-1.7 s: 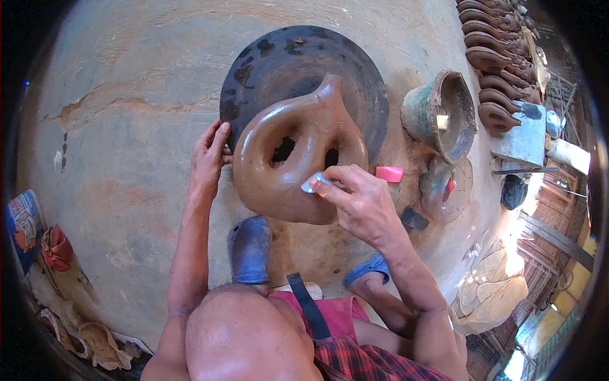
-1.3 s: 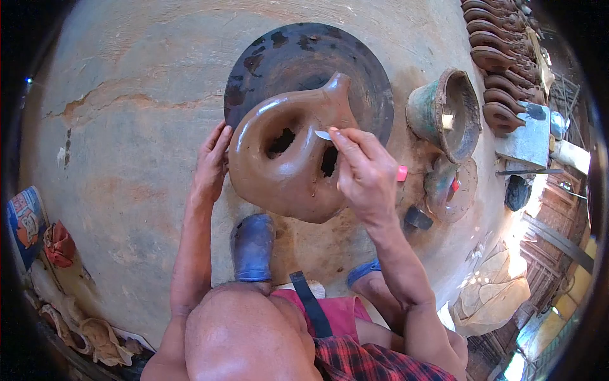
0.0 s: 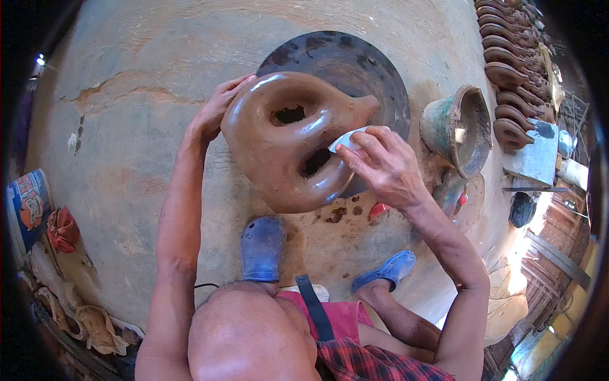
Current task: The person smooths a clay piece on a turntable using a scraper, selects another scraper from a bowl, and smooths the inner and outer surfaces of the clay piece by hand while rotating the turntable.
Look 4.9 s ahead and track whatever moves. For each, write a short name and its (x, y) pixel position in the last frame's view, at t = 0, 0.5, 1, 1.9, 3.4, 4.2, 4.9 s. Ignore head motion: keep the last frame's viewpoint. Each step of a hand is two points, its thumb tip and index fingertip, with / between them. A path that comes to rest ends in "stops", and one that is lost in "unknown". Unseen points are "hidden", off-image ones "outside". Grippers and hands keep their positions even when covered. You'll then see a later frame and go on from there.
brown clay vessel with two holes: (295, 141) (319, 158) (327, 160) (349, 163) (354, 164) (360, 162) (365, 159)
small white scraper: (346, 142) (363, 197) (379, 158) (386, 186) (400, 158) (410, 190) (406, 141)
left hand: (252, 80)/(264, 81) (245, 129)/(253, 123) (248, 140)/(257, 132) (258, 161)/(260, 151) (258, 162)/(259, 151) (274, 178)/(271, 162) (288, 184)/(283, 168)
right hand: (357, 163)/(347, 148) (368, 219)/(364, 200) (387, 173)/(379, 156) (391, 207)/(390, 188) (412, 170)/(402, 157) (411, 202)/(413, 192) (372, 223)/(378, 209)

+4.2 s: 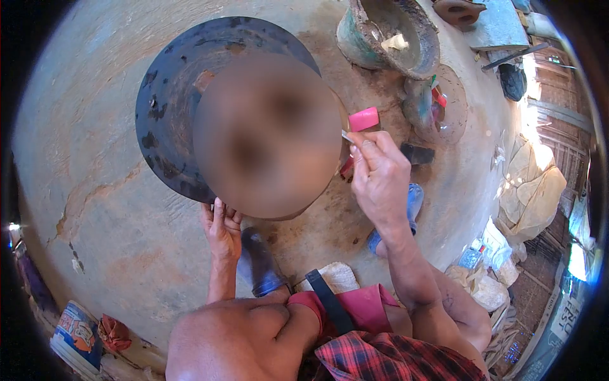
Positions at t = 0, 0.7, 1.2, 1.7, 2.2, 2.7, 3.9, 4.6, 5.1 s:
brown clay vessel with two holes: (271, 141) (276, 134) (268, 139) (242, 158) (236, 159) (236, 159) (246, 155) (256, 155) (266, 149)
small white scraper: (346, 136) (295, 89) (251, 55) (238, 92) (216, 78) (224, 70) (299, 122) (270, 102) (340, 178)
left hand: (216, 201)/(209, 186) (231, 200)/(223, 185) (211, 189)/(218, 179) (171, 174)/(181, 171) (160, 167)/(172, 163) (160, 167)/(170, 161) (162, 171)/(172, 163) (159, 179)/(176, 165) (173, 193)/(185, 180)
right hand: (355, 149)/(352, 137) (319, 199)/(315, 181) (282, 50)/(269, 36) (262, 79)/(240, 80) (247, 76)/(226, 73) (255, 64)/(229, 62) (316, 128)/(298, 125) (298, 99)/(275, 97) (356, 182)/(347, 170)

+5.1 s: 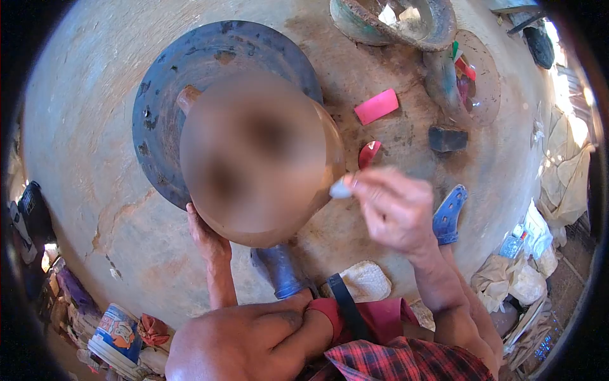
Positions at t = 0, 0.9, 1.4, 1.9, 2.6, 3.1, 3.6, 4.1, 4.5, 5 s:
brown clay vessel with two holes: (261, 160) (269, 145) (272, 139) (279, 138) (274, 138) (256, 157) (240, 151) (234, 188) (229, 199) (222, 190)
dark round turntable: (228, 116) (228, 119) (231, 119) (225, 118) (222, 119) (215, 126) (200, 137) (193, 156) (191, 163) (191, 161)
small white scraper: (341, 189) (344, 163) (385, 143) (327, 199) (320, 210) (168, 118) (243, 240) hidden hidden hidden
left hand: (187, 208)/(199, 192) (224, 207)/(227, 197) (208, 203)/(217, 190) (208, 205)/(217, 189) (212, 204)/(220, 193) (218, 199)/(220, 189) (216, 200)/(220, 188) (208, 203)/(214, 188) stops
right hand: (362, 191)/(346, 180) (342, 180)/(335, 163) (388, 150)/(391, 139) (327, 204)/(333, 201) (332, 213)/(328, 207) (193, 112)/(178, 108) (251, 239)/(243, 231) (213, 198)/(209, 190) (187, 203)/(175, 202) (222, 221)/(224, 214)

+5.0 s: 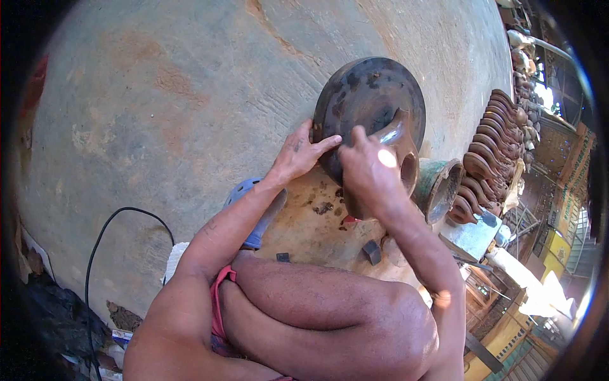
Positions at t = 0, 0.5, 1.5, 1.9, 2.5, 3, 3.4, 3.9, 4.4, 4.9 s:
brown clay vessel with two holes: (388, 167) (376, 174) (399, 160) (420, 161) (401, 172) stops
dark round turntable: (369, 121) (370, 122) (369, 125) (384, 128) (375, 127) (375, 127) (375, 127) (374, 127) (375, 127) (378, 130)
small white scraper: hidden (384, 115) (424, 209) (452, 129) (417, 179) (416, 170) (429, 182) (412, 182) (420, 183) (441, 201)
left hand: (340, 138)/(320, 127) (339, 130)/(323, 121) (343, 158)/(328, 157) (378, 129)/(389, 90) (387, 107)/(406, 84) (402, 99)/(412, 82) (399, 95)/(412, 82) (396, 91)/(407, 79) (389, 85)/(401, 76) (383, 83)/(393, 75)
right hand: (350, 163)/(350, 161) (391, 128)/(386, 116) (418, 211)/(424, 204) (441, 139)/(443, 129) (407, 190)/(405, 179) (403, 180)/(401, 169) (416, 195)/(415, 181) (398, 197)/(398, 183) (412, 201)/(412, 183) (428, 216)/(432, 206)

